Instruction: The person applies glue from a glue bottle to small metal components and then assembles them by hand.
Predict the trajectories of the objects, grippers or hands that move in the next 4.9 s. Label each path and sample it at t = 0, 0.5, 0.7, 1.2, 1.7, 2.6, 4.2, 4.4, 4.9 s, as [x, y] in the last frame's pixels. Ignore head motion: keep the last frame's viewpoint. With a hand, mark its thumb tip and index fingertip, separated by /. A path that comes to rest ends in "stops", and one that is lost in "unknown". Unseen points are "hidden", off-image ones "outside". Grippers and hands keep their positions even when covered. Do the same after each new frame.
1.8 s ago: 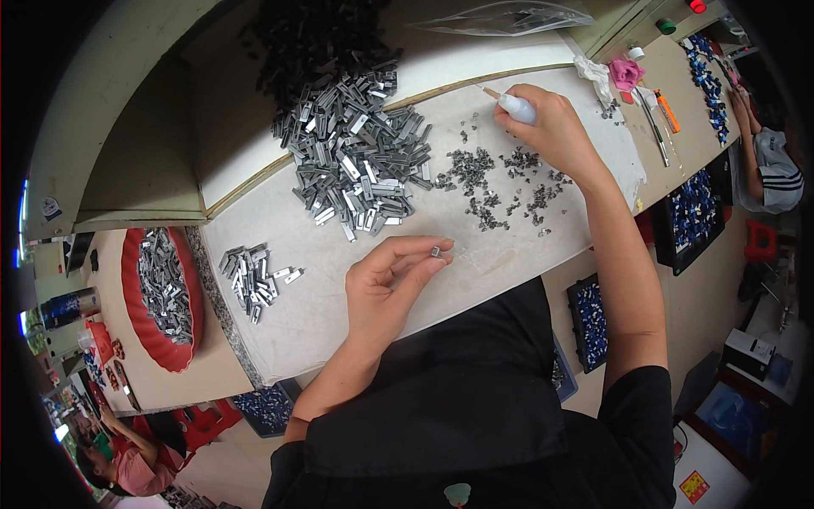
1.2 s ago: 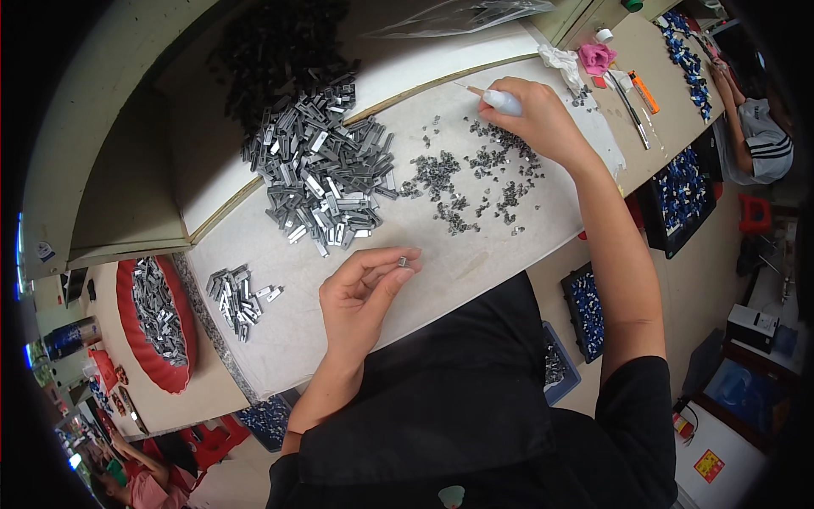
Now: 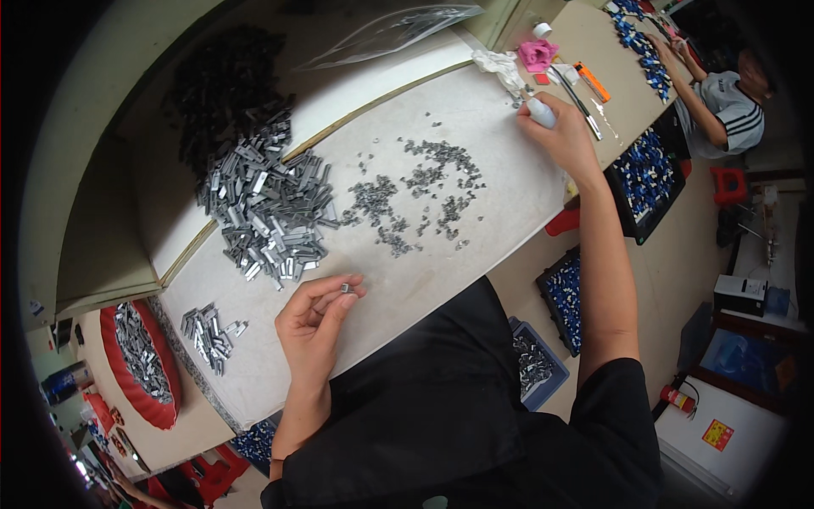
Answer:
translucent glue bottle with needle tip: [541, 112] [532, 185] [512, 210] [517, 205] [516, 208] [466, 112] [478, 126] [475, 125] [412, 273]
rectangular metal shell: [345, 288] [352, 291] [356, 293] [354, 294] hidden hidden hidden [357, 294] [364, 291]
tiny metal insert: [516, 104] [480, 186] [461, 204] [487, 219] [487, 223] hidden hidden hidden hidden
right hand: [522, 120]/[528, 114] [483, 193]/[493, 185] [463, 213]/[474, 205] [490, 228]/[494, 207] [486, 231]/[493, 213] [450, 120]/[456, 114] [464, 133]/[471, 125] [458, 140]/[464, 132] [380, 290]/[377, 279]

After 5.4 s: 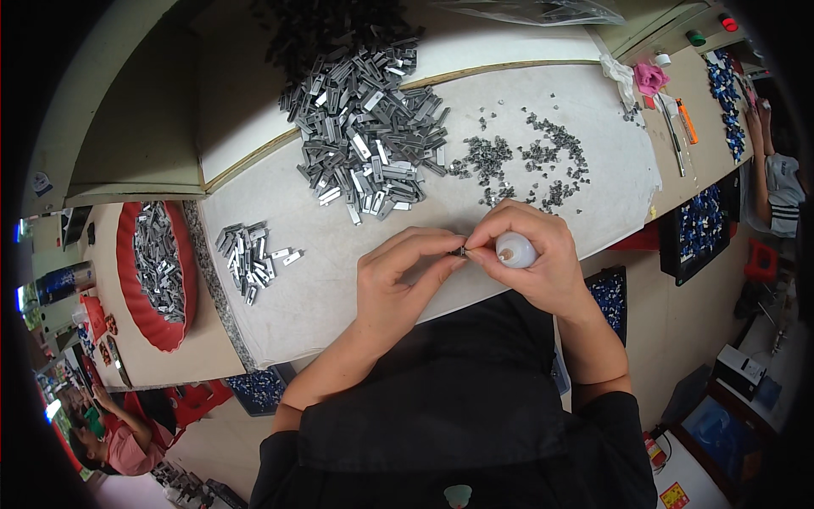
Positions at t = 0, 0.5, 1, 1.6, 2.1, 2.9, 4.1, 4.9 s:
translucent glue bottle with needle tip: [515, 249] [506, 251] [515, 218] [515, 201] [534, 218] [517, 259] [515, 250] [511, 257]
rectangular metal shell: [458, 252] [448, 265] hidden hidden hidden [463, 263] [461, 253] [455, 249]
left hand: [457, 262]/[457, 240] [456, 255]/[458, 240] [463, 232]/[464, 211] [467, 221]/[465, 202] [480, 235]/[486, 218] [453, 260]/[464, 244] [448, 260]/[459, 241] [446, 254]/[457, 236]
right hand: [480, 260]/[478, 242] [476, 253]/[479, 243] [481, 213]/[488, 214] [476, 206]/[484, 203] [499, 217]/[507, 208] [474, 257]/[477, 246] [470, 253]/[472, 252] [468, 256]/[468, 247]

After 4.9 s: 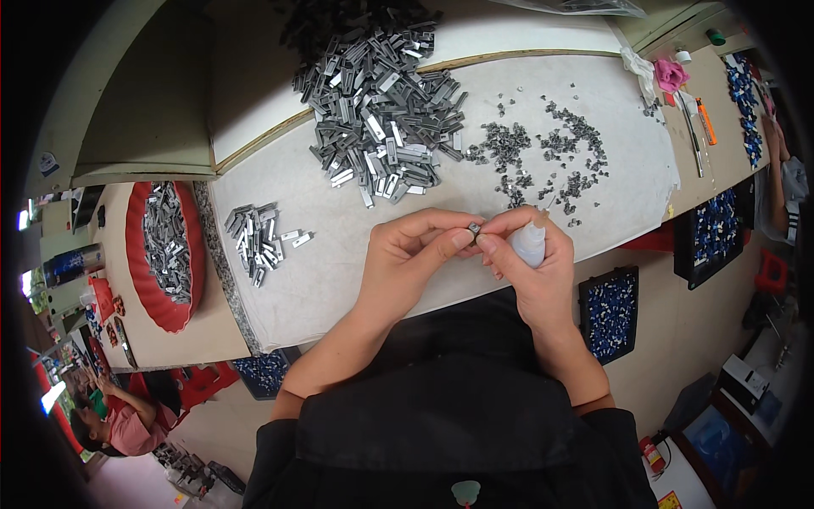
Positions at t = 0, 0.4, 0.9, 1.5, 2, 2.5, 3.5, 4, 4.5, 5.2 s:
translucent glue bottle with needle tip: [529, 243] [536, 262] [537, 251] [552, 238] [548, 244] [560, 259] [623, 272] [571, 310] stops
rectangular metal shell: [473, 230] [479, 252] [485, 245] hidden hidden hidden [291, 220] stops
tiny metal insert: [476, 229] [482, 252] hidden hidden hidden hidden hidden hidden hidden hidden
left hand: [463, 237]/[476, 220] [460, 249]/[475, 236] [461, 248]/[478, 236] [492, 237]/[495, 231] [323, 234]/[318, 226] [324, 225]/[312, 212] [474, 243]/[477, 218] [478, 252]/[481, 232] stops
right hand: [486, 240]/[486, 231] [492, 255]/[492, 247] [492, 250]/[495, 247] [511, 226]/[514, 228] [512, 239]/[515, 231] [526, 255]/[531, 242] [603, 294]/[632, 255] [531, 328]/[581, 295] [524, 326]/[575, 292] [523, 330]/[577, 297]

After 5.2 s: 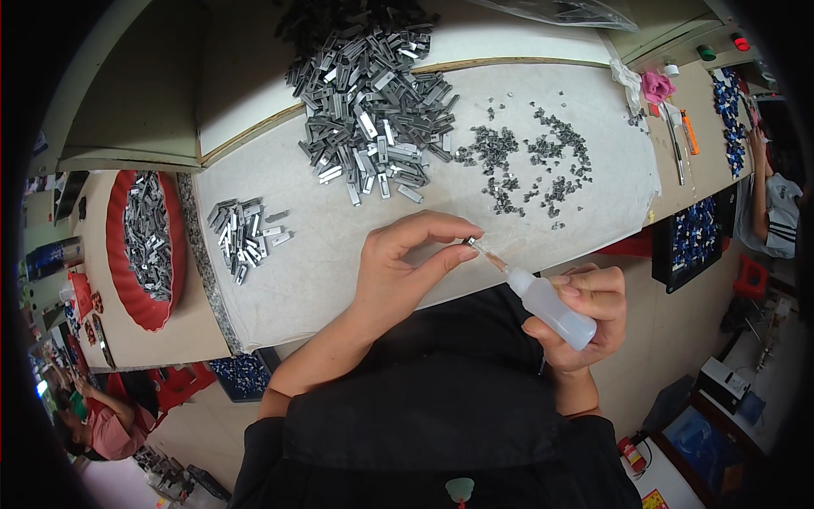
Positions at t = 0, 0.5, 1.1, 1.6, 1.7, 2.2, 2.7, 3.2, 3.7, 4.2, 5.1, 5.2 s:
translucent glue bottle with needle tip: [553, 309] [564, 303] [603, 164] [544, 140] [539, 138] [529, 134] [528, 235] [521, 233] [516, 237] [520, 240] [527, 247] [529, 243]
rectangular metal shell: [469, 241] [468, 240] [458, 234] [462, 239] [462, 238] [460, 239] [466, 234] [468, 235] [466, 234] [464, 236] [313, 236] [312, 235]
left hand: [465, 254]/[472, 235] [463, 253]/[467, 233] [456, 245]/[457, 224] [460, 251]/[461, 234] [460, 251]/[461, 235] [460, 250]/[459, 234] [459, 247]/[461, 225] [460, 243]/[464, 223] [455, 242]/[460, 223] [451, 240]/[458, 226] [318, 242]/[318, 231] [331, 231]/[328, 218]
right hand: [510, 328]/[564, 296] [525, 324]/[579, 288] [580, 161]/[586, 142] [529, 144]/[536, 135] [525, 145]/[534, 135] [523, 143]/[530, 132] [492, 241]/[494, 222] [489, 244]/[490, 225] [482, 247]/[484, 228] [475, 239]/[478, 234] [484, 248]/[490, 237] [488, 245]/[495, 234]

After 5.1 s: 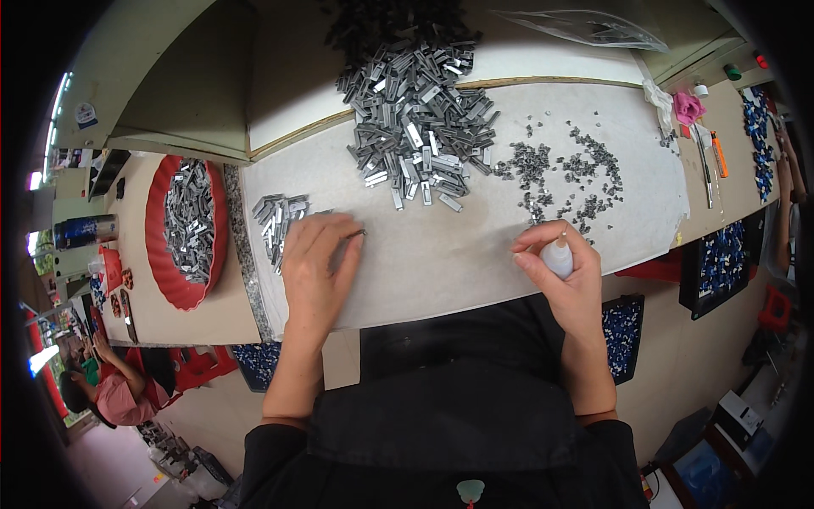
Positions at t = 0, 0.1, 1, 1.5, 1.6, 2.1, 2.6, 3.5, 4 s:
translucent glue bottle with needle tip: [557, 258] [559, 255] [603, 251] [591, 301] [592, 301] [581, 306] [575, 301] [625, 189] [621, 187]
rectangular metal shell: hidden hidden [497, 216] [490, 236] [488, 234] [490, 235] [492, 237] [477, 229] [483, 233]
left hand: [359, 240]/[361, 229] [373, 230]/[371, 217] [491, 228]/[496, 200] [483, 246]/[490, 224] [484, 245]/[492, 222] [482, 246]/[488, 226] [483, 246]/[490, 227] [474, 241]/[479, 220] [480, 244]/[485, 224]
right hand: [516, 257]/[523, 247] [521, 254]/[528, 244] [589, 266]/[603, 220] [555, 315]/[608, 282] [551, 316]/[605, 284] [538, 322]/[593, 287] [531, 318]/[588, 285] [603, 192]/[612, 171] [605, 188]/[609, 182]

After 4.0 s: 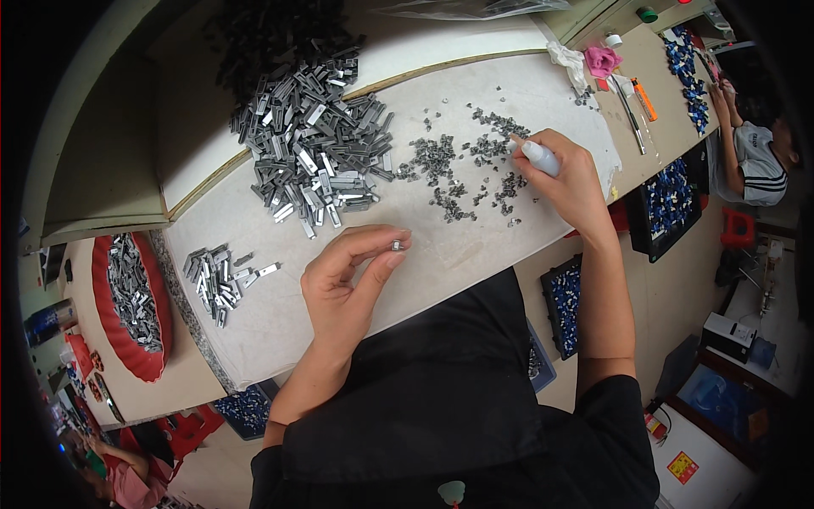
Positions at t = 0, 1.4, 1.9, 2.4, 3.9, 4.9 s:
translucent glue bottle with needle tip: [541, 158] [449, 225] [467, 209] [477, 255] [482, 252] [469, 244]
rectangular metal shell: [397, 244] [413, 248] [421, 255] [417, 246] [429, 251] [416, 249]
tiny metal insert: hidden [419, 203] [424, 202] [425, 244] [432, 249] [419, 247]
left hand: [397, 256]/[397, 235] [416, 261]/[416, 238] [419, 264]/[419, 241] [412, 256]/[411, 235] [414, 258]/[423, 241] [405, 256]/[409, 240]
right hand: [524, 163]/[527, 156] [427, 221]/[436, 204] [427, 210]/[429, 205] [434, 254]/[441, 239] [440, 255]/[444, 242] [424, 248]/[425, 244]

